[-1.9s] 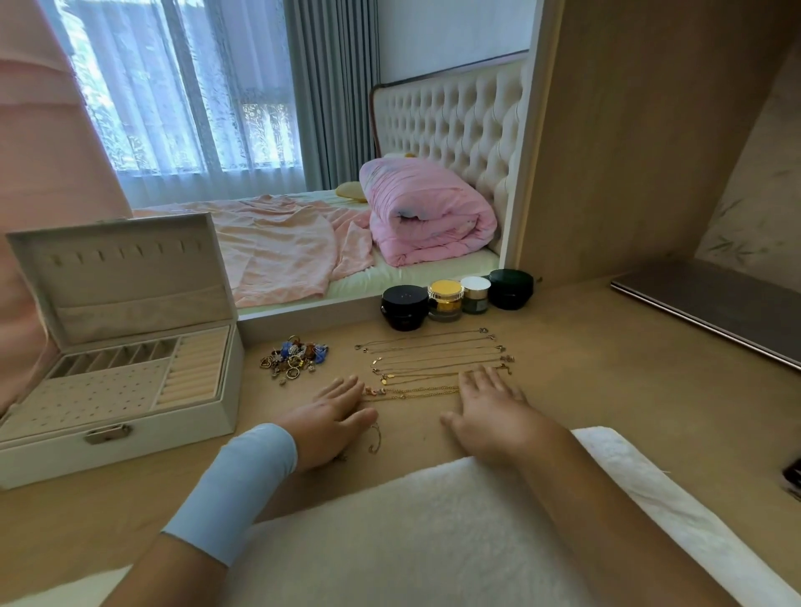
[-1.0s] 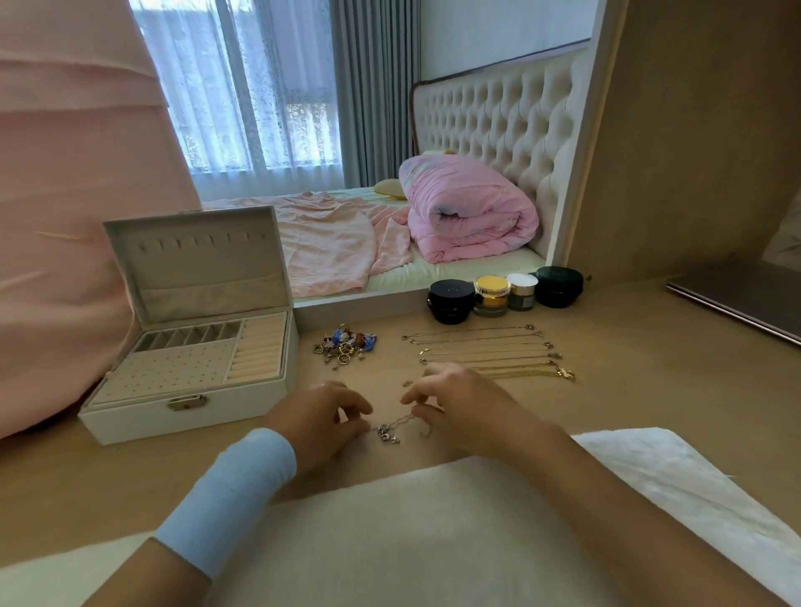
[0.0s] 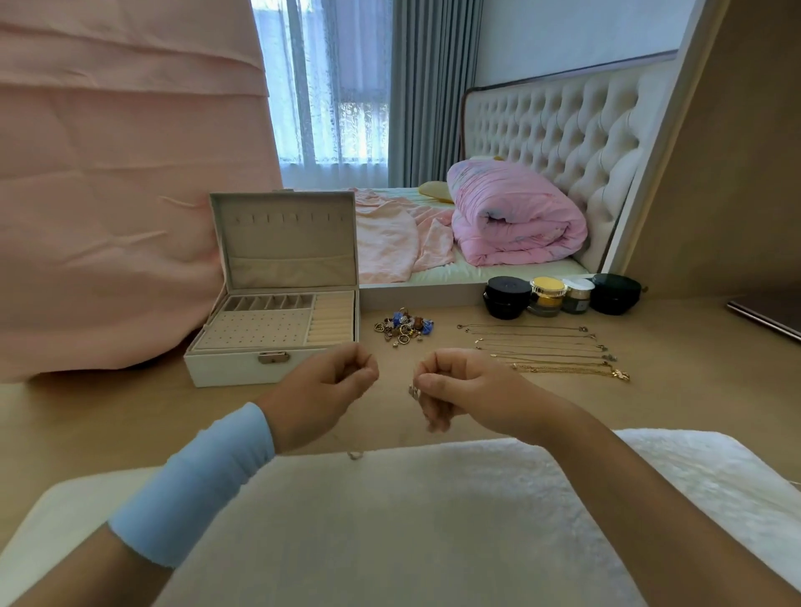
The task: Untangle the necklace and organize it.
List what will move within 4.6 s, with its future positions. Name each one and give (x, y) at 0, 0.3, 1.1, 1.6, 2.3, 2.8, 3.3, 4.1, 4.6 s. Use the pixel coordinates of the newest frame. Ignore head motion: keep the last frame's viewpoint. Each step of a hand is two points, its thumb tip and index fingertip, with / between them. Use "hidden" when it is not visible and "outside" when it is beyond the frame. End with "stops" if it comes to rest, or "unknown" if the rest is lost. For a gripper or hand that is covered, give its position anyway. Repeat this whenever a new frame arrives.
thin silver pendant necklace: (413, 394) (377, 470) (377, 492) (376, 449) (377, 470) (400, 456) (339, 454) (392, 467) (392, 471)
silver charm necklace: (357, 444) (356, 479) (358, 504) (358, 480) (318, 501) (298, 492) (318, 467) (323, 461) (307, 485)
left hand: (371, 370)/(373, 382) (348, 462)/(345, 473) (363, 502)/(363, 489) (344, 444)/(343, 461) (341, 468)/(340, 482) (297, 470)/(297, 486) (326, 434)/(324, 459) (323, 437)/(323, 460) (341, 443)/(363, 421)
right hand: (420, 382)/(417, 395) (399, 455)/(401, 469) (373, 494)/(379, 499) (378, 420)/(392, 458) (388, 436)/(386, 464) (418, 417)/(436, 446) (325, 471)/(321, 469) (356, 418)/(353, 449) (360, 422)/(360, 447)

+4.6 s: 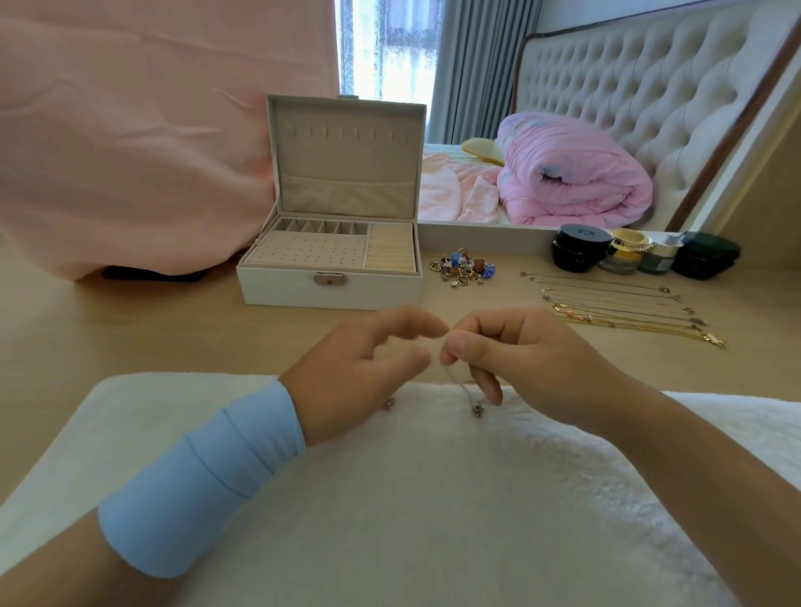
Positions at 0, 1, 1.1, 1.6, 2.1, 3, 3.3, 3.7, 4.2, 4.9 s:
thin silver pendant necklace: (471, 398) (540, 258) (492, 334) (552, 323) (579, 312) (561, 339) (575, 338) (586, 338) (657, 343) (657, 343)
left hand: (431, 353)/(450, 337) (478, 284)/(481, 296) (487, 295)/(493, 308) (597, 254)/(585, 264) (622, 188)/(634, 207) (490, 317)/(464, 316) (534, 321)/(520, 303) (564, 364)/(541, 319) (557, 327)/(558, 287) (382, 410)/(378, 402)
right hand: (449, 336)/(445, 364) (634, 240)/(619, 252) (623, 246)/(596, 255) (601, 240)/(560, 235) (562, 286)/(553, 267) (638, 339)/(630, 341) (634, 350)/(627, 316) (601, 367)/(634, 333) (572, 321)/(573, 284) (391, 408)/(373, 390)

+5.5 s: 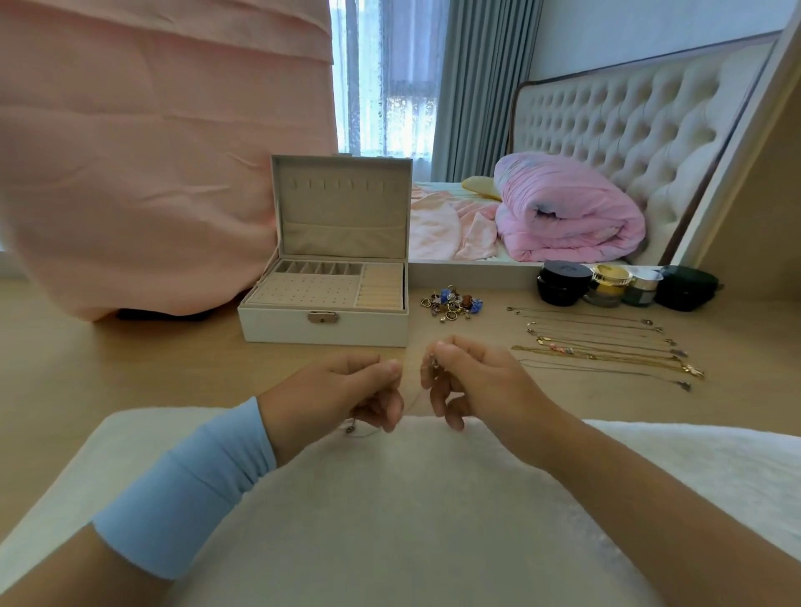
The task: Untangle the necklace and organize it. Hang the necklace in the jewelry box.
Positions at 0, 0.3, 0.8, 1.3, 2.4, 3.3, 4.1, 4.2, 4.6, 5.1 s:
white jewelry box: (334, 259) (334, 259) (334, 259) (334, 259) (334, 259) (334, 259) (363, 287) (371, 292) (397, 300) (397, 300)
silver charm necklace: (403, 408) (440, 367) (436, 330) (464, 382) (624, 394) (714, 392) (714, 392) (714, 392) (714, 392) (647, 376)
left hand: (397, 365)/(396, 397) (382, 343)/(389, 376) (327, 307)/(336, 306) (367, 365)/(374, 369) (520, 409)/(515, 376) (397, 340)/(383, 288) (399, 355)/(395, 350) (416, 364)/(415, 354) (469, 363)/(464, 315) (543, 346)/(540, 349)
right hand: (434, 349)/(423, 374) (492, 316)/(487, 326) (518, 303)/(510, 320) (535, 375)/(526, 372) (595, 399)/(614, 370) (421, 361)/(421, 308) (423, 358)/(433, 350) (436, 367)/(450, 361) (501, 352)/(498, 336) (540, 365)/(530, 362)

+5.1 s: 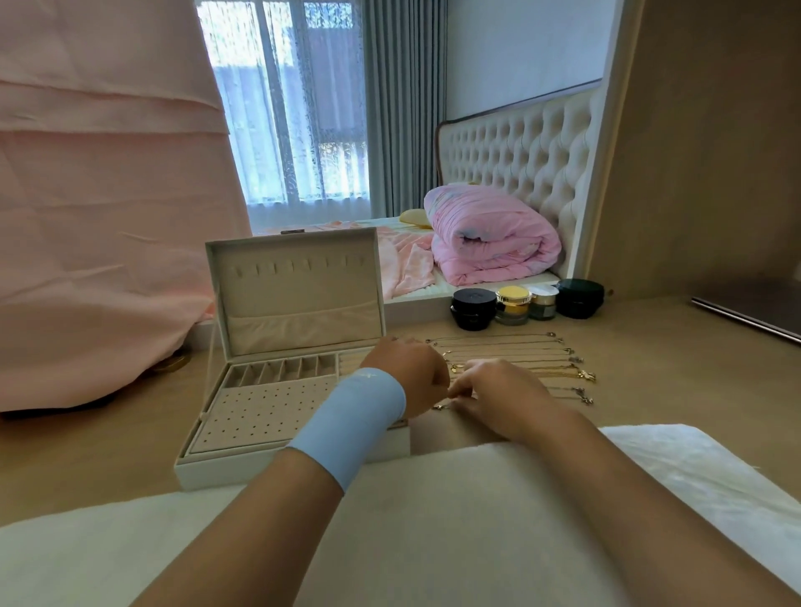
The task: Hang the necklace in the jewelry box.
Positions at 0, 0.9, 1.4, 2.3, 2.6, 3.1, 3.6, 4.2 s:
silver charm necklace: (501, 402) (513, 378) (414, 330) (344, 261) (349, 267) (341, 275) (353, 271) (355, 276)
left hand: (444, 379)/(446, 382) (443, 350)/(448, 357) (398, 268)/(405, 274) (338, 253)/(336, 275) (341, 263)/(339, 285) (353, 276)/(364, 286) (380, 310)/(390, 310) (357, 286)/(364, 289)
right hand: (449, 397)/(443, 394) (454, 370)/(447, 370) (419, 276)/(412, 295) (373, 246)/(375, 249) (377, 254)/(377, 259) (351, 306)/(346, 320) (363, 285)/(377, 300) (363, 309)/(373, 326)

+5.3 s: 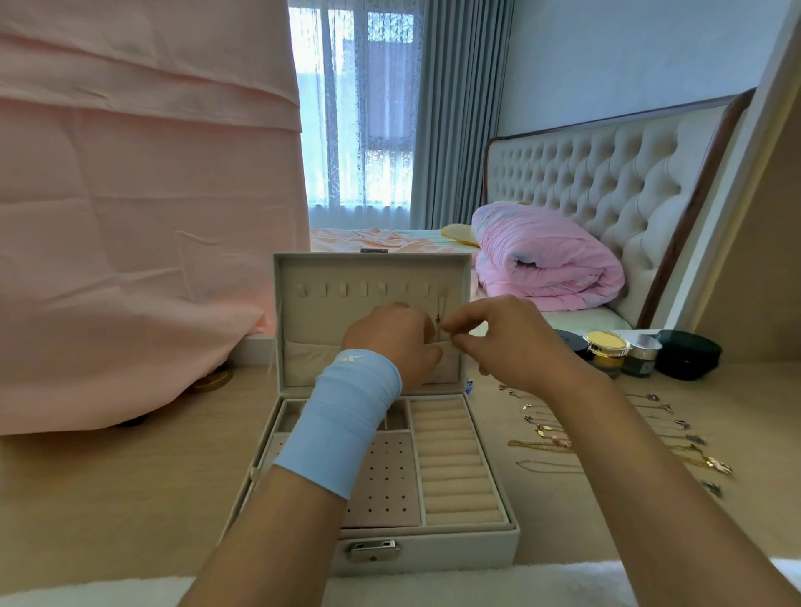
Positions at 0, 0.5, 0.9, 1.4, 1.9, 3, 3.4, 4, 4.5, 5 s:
thin silver pendant necklace: (557, 468) (557, 468) (580, 467) (562, 458) (524, 458) (439, 356) (425, 323) (435, 361) (436, 361) (435, 334)
left hand: (439, 341)/(434, 335) (536, 433)/(537, 444) (540, 455)/(535, 453) (545, 402)/(537, 416) (523, 353)/(529, 361) (395, 279)/(394, 298) (391, 298)/(386, 320) (417, 344)/(422, 349) (448, 343)/(445, 360) (421, 335)/(420, 329)
right hand: (456, 334)/(439, 327) (552, 460)/(551, 458) (557, 467)/(556, 461) (549, 410)/(548, 424) (534, 336)/(546, 368) (448, 266)/(446, 275) (445, 287)/(446, 296) (430, 312)/(421, 327) (452, 342)/(447, 352) (439, 343)/(458, 368)

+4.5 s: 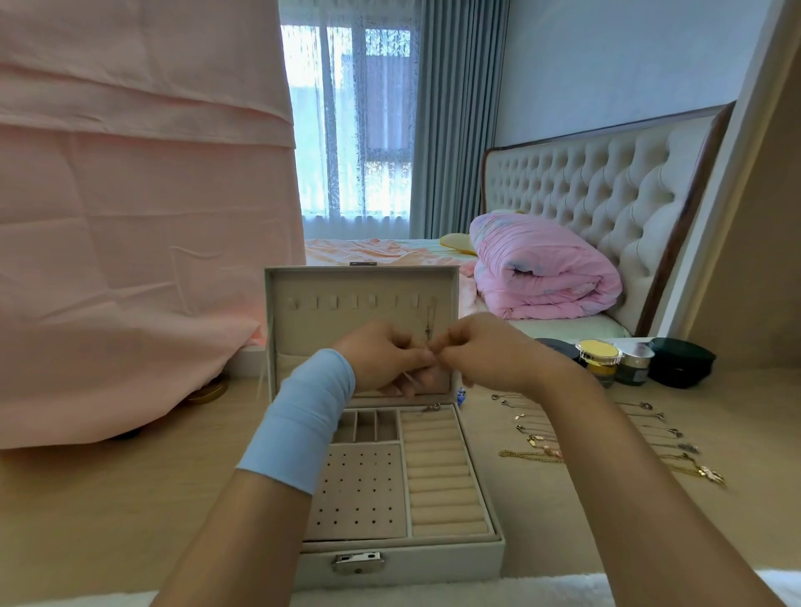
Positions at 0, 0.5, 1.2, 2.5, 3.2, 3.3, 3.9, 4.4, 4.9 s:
gold pendant necklace: (548, 458) (548, 458) (548, 458) (548, 458) (588, 465) (586, 462) (522, 483) (495, 470) (386, 381)
thin silver pendant necklace: (423, 373) (421, 346) (412, 322) stops
left hand: (433, 355)/(430, 371) (406, 347)/(406, 341) (404, 372)/(398, 364) (532, 453)/(535, 454) (532, 403)/(534, 418) (530, 386)/(537, 404) (498, 348)/(498, 351) (421, 264)/(405, 298) (361, 293)/(349, 306)
right hand: (437, 354)/(433, 364) (424, 355)/(442, 379) (417, 346)/(401, 336) (571, 463)/(559, 458) (550, 438)/(550, 443) (542, 423)/(537, 420) (535, 346)/(564, 373) (486, 311)/(484, 344) (406, 289)/(407, 294)

